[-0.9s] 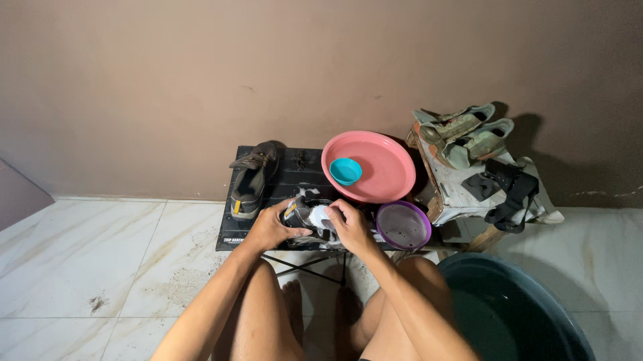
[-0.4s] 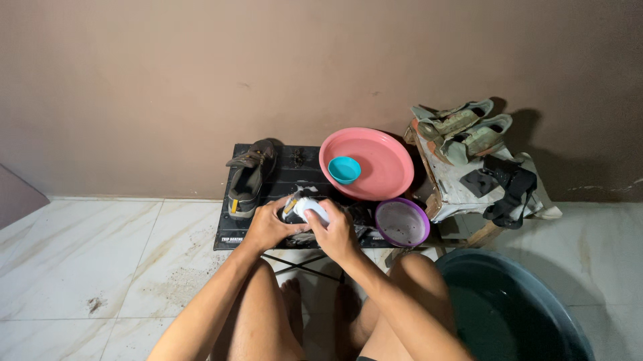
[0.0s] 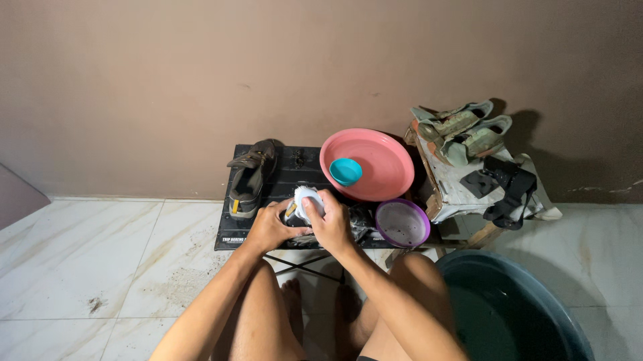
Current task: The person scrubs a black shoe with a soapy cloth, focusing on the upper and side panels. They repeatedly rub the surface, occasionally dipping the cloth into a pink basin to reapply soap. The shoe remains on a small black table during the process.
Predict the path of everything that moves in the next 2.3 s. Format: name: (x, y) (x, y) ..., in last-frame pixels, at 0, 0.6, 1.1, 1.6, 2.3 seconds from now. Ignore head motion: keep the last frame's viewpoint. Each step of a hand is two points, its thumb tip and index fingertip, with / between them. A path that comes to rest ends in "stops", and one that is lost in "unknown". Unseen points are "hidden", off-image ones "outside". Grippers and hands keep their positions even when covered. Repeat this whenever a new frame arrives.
white scrub brush: (308, 203) (309, 212) (304, 202) (304, 199) (308, 218)
right hand: (305, 200)/(311, 202) (308, 206)/(314, 215) (306, 190)/(307, 206) (307, 188)/(304, 202) (316, 204)/(313, 219)

